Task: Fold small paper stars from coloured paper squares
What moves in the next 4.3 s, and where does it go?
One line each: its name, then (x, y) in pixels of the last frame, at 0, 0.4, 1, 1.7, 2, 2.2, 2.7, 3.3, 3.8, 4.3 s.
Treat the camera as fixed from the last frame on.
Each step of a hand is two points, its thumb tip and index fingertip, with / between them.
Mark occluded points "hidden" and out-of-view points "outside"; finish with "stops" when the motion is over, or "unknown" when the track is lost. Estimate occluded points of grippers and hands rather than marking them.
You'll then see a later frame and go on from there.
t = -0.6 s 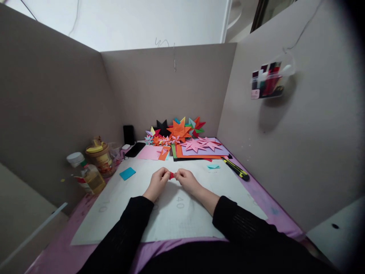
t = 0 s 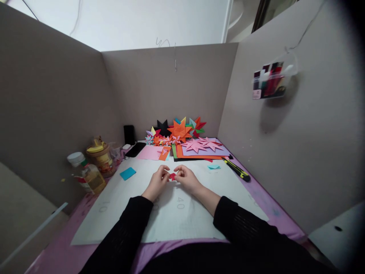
small red folded paper piece: (172, 177) (173, 174) (177, 178) (168, 163) (156, 157) (156, 161) stops
small stack of blue and yellow paper squares: (128, 174) (128, 174) (128, 174) (128, 174) (128, 174) (134, 173) (147, 171) (166, 168) (164, 169) (153, 170)
left hand: (169, 174)/(170, 171) (171, 173)/(171, 176) (169, 173)/(170, 179) (167, 176)/(168, 181) (160, 177)/(161, 180) (134, 171)/(135, 171) unknown
right hand: (175, 177)/(175, 172) (176, 174)/(178, 170) (177, 173)/(179, 178) (169, 159)/(172, 162) (157, 157)/(160, 158) (157, 160)/(159, 160) (168, 183)/(168, 185) (175, 170)/(177, 168) stops

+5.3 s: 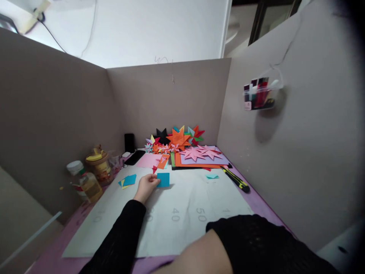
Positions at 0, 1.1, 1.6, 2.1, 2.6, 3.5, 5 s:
left hand: (160, 181)/(158, 180) (162, 181)/(163, 179) (158, 181)/(158, 177) (159, 182)/(159, 178) (164, 184)/(164, 179) (146, 178)/(143, 170) (161, 187)/(162, 185)

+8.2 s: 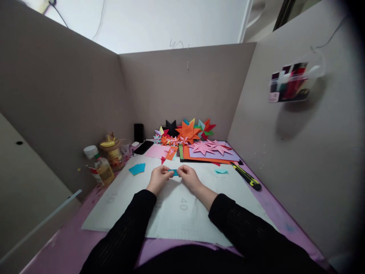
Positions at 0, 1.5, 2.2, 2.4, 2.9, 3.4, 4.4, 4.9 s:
blue paper square: (174, 173) (176, 173) (176, 165) (177, 167) (179, 168) (176, 165) (164, 173) (171, 175)
left hand: (174, 172)/(170, 172) (175, 172)/(172, 172) (172, 171)/(172, 173) (172, 171)/(173, 174) (175, 172)/(174, 175) (175, 170)/(174, 174) (167, 166)/(166, 169) (168, 167)/(167, 168)
right hand: (178, 170)/(178, 173) (179, 169)/(179, 173) (174, 169)/(176, 166) (173, 170)/(174, 171) (177, 170)/(180, 174) (184, 163)/(185, 164) (174, 175)/(174, 176) (175, 175)/(176, 178)

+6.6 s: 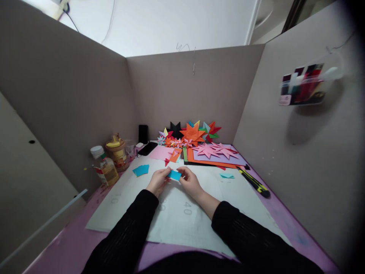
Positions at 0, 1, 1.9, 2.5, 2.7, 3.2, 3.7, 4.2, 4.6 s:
blue paper square: (175, 175) (177, 179) (178, 187) stops
left hand: (172, 167)/(173, 172) (173, 180)/(175, 173) (177, 203)/(183, 200) (178, 203)/(184, 192) (179, 203)/(184, 195) stops
right hand: (181, 178)/(178, 171) (184, 184)/(179, 187) (184, 186)/(183, 188) (183, 186)/(184, 188) (183, 185)/(184, 188) (183, 185)/(183, 187) (183, 185)/(184, 187) (183, 183)/(186, 180) (189, 184)/(185, 184)

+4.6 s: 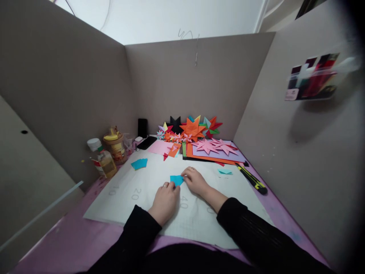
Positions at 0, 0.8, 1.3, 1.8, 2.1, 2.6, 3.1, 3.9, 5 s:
left hand: (173, 195)/(178, 190) (172, 187)/(173, 187) (174, 183)/(173, 186) (173, 183)/(173, 185) (173, 182)/(173, 184) (171, 183)/(170, 183) (173, 190)/(176, 191) (173, 182)/(170, 171) (179, 178)/(172, 173)
right hand: (186, 178)/(182, 178) (183, 193)/(176, 191) (183, 191)/(177, 192) (186, 191)/(176, 191) (184, 192)/(177, 193) (182, 194)/(178, 196) (181, 198)/(180, 198) (183, 181)/(180, 181) (181, 180)/(183, 184)

